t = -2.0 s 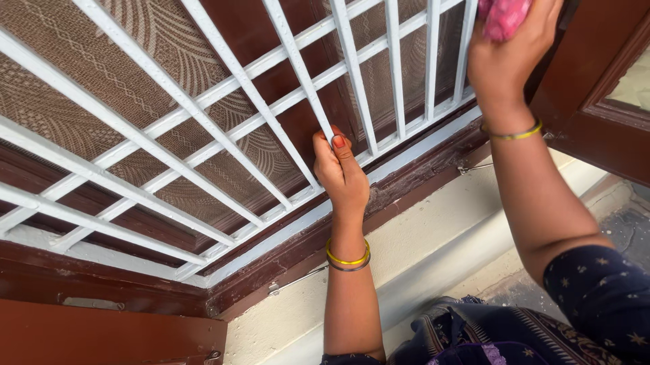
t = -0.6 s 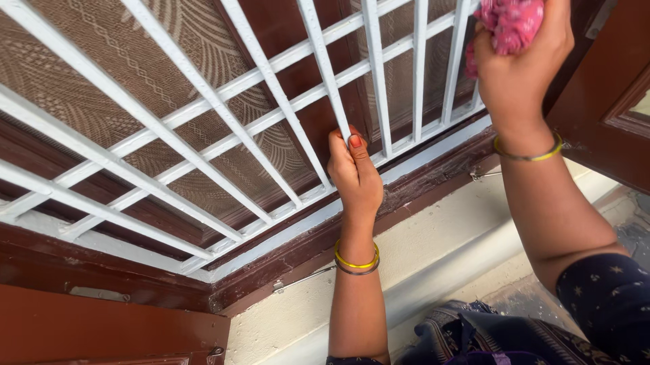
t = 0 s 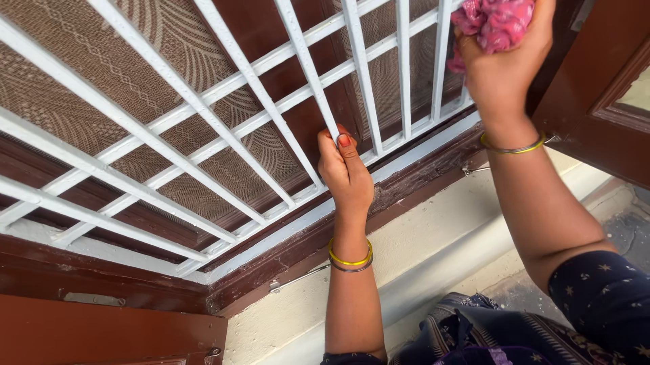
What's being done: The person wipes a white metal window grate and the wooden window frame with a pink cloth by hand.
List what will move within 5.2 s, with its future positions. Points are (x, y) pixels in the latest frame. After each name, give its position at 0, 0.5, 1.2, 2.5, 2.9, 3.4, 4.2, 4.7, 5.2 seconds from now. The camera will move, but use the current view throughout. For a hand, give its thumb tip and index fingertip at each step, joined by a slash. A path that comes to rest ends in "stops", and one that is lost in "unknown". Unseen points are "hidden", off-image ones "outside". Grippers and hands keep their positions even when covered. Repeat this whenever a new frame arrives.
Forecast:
pink patterned cloth: (494, 24) (455, 116) (436, 113) (438, 93) (436, 93) (444, 63) (422, 73) (417, 79) (413, 109)
right hand: (466, 36)/(504, 2) (439, 122)/(464, 116) (418, 130)/(425, 115) (428, 104)/(443, 89) (426, 106)/(437, 89) (432, 74)/(455, 48) (401, 84)/(430, 59) (400, 91)/(417, 83) (403, 113)/(416, 101)

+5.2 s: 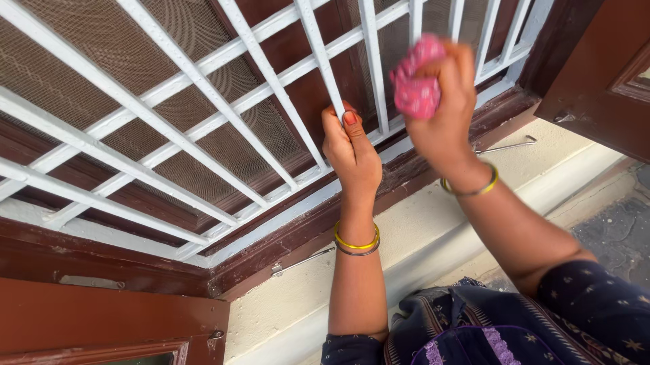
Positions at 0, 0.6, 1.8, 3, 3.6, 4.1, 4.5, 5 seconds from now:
pink patterned cloth: (417, 79) (421, 101) (377, 110) (385, 135) (293, 137) (311, 142) (307, 141) (295, 118)
left hand: (348, 110)/(355, 113) (349, 110)/(355, 111) (342, 114)/(350, 113) (421, 172)/(368, 139) (318, 142)/(262, 154) (327, 148)/(279, 139) (319, 143)/(284, 149) (309, 120)/(264, 124)
right hand: (407, 84)/(421, 69) (403, 107)/(420, 99) (370, 113)/(381, 96) (421, 160)/(389, 119) (477, 154)/(408, 143) (414, 150)/(413, 145) (421, 136)/(431, 106) (403, 142)/(407, 119)

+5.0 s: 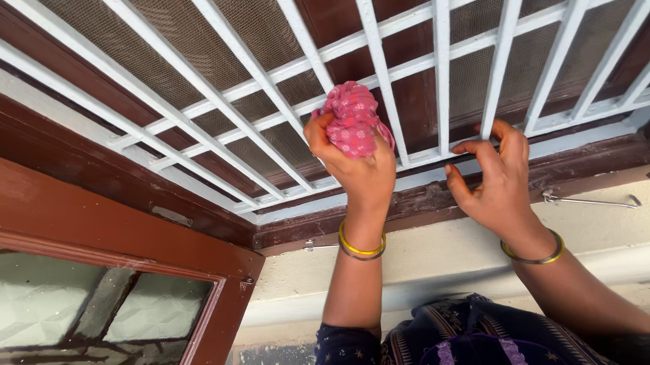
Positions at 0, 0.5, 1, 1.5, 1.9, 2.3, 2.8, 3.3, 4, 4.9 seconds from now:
pink patterned cloth: (352, 120) (356, 123) (365, 153) (362, 150) (308, 168) (314, 142) (307, 124) (286, 208) (295, 181) (222, 176)
left hand: (365, 124)/(325, 117) (368, 132)/(327, 118) (375, 157)/(346, 143) (374, 155)/(344, 143) (333, 173)/(286, 159) (331, 138)/(290, 135) (323, 125)/(279, 119) (294, 197)/(256, 201) (309, 173)/(274, 168) (238, 177)/(189, 179)
right hand: (450, 170)/(461, 149) (450, 169)/(458, 148) (446, 171)/(456, 148) (446, 172)/(455, 149) (444, 169)/(458, 146) (446, 163)/(460, 148) (449, 159)/(463, 145) (450, 164)/(462, 149) (455, 158)/(469, 149) (462, 158)/(471, 152)

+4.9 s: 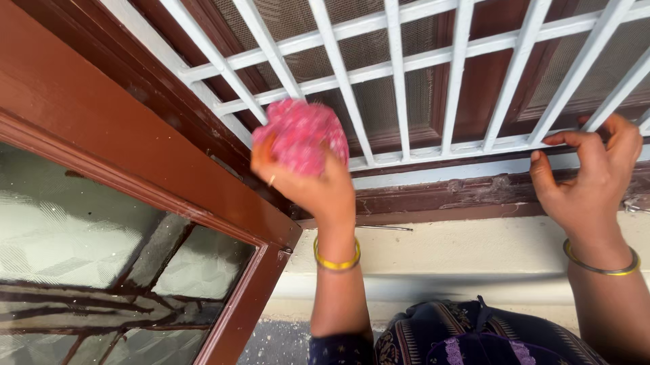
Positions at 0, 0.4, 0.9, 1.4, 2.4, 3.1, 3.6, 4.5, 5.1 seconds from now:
pink patterned cloth: (302, 137) (314, 123) (314, 123) (308, 123) (277, 137) (290, 134) (350, 207) (370, 164) (418, 155)
left hand: (315, 141)/(272, 134) (328, 127)/(289, 117) (330, 129)/(289, 114) (316, 123)/(281, 112) (288, 136)/(259, 129) (302, 140)/(268, 127) (347, 217)/(326, 187) (369, 182)/(353, 142) (411, 169)/(399, 124)

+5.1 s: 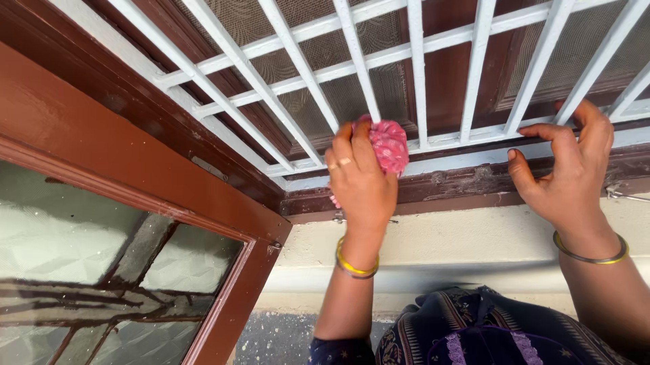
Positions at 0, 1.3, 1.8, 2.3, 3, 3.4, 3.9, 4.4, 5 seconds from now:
pink patterned cloth: (386, 147) (453, 162) (409, 160) (396, 157) (415, 171) (451, 123) (447, 129) (437, 142) (468, 169)
left hand: (382, 160)/(364, 117) (376, 190)/(345, 149) (330, 120)/(335, 108) (323, 121)/(339, 134) (323, 113)/(339, 124) (327, 112)/(342, 125) (326, 117)/(342, 128) (326, 118)/(342, 125) (327, 123)/(343, 129)
right hand: (514, 152)/(530, 138) (431, 180)/(453, 164) (412, 181)/(398, 147) (399, 170)/(393, 143) (417, 179)/(416, 157) (450, 126)/(468, 111) (455, 131)/(459, 132) (434, 143)/(443, 146) (470, 169)/(488, 168)

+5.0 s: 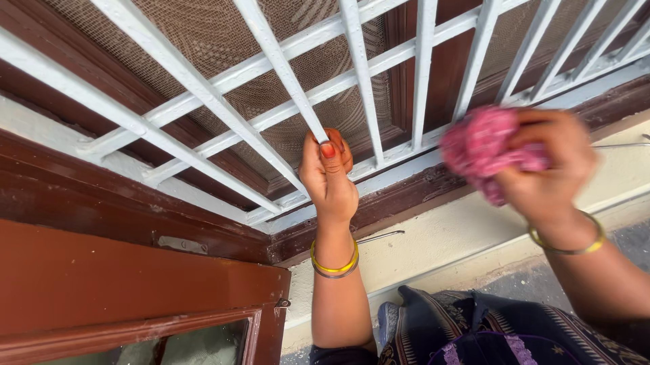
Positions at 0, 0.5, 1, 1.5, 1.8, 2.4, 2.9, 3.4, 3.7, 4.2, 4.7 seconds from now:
pink patterned cloth: (487, 150) (512, 54) (532, 49) (520, 61) (503, 104) (505, 97) (514, 62) (516, 49) (490, 98) (504, 56) (521, 44)
left hand: (327, 146)/(341, 146) (319, 145)/(334, 143) (328, 140)/(345, 143) (326, 144)/(341, 141) (330, 137)/(348, 140) (336, 135)/(353, 132) (333, 138)/(350, 134) (327, 139)/(343, 141) (336, 136)/(315, 124) (434, 98)/(407, 82) (433, 91)/(431, 89)
right hand: (488, 149)/(512, 143) (522, 85)/(537, 56) (533, 57)/(554, 43) (500, 55)/(538, 56) (519, 79)/(541, 82) (509, 98)/(518, 89) (517, 67)/(525, 52) (507, 53)/(519, 40) (488, 98)/(508, 96) (502, 70)/(521, 59) (526, 53)/(539, 34)

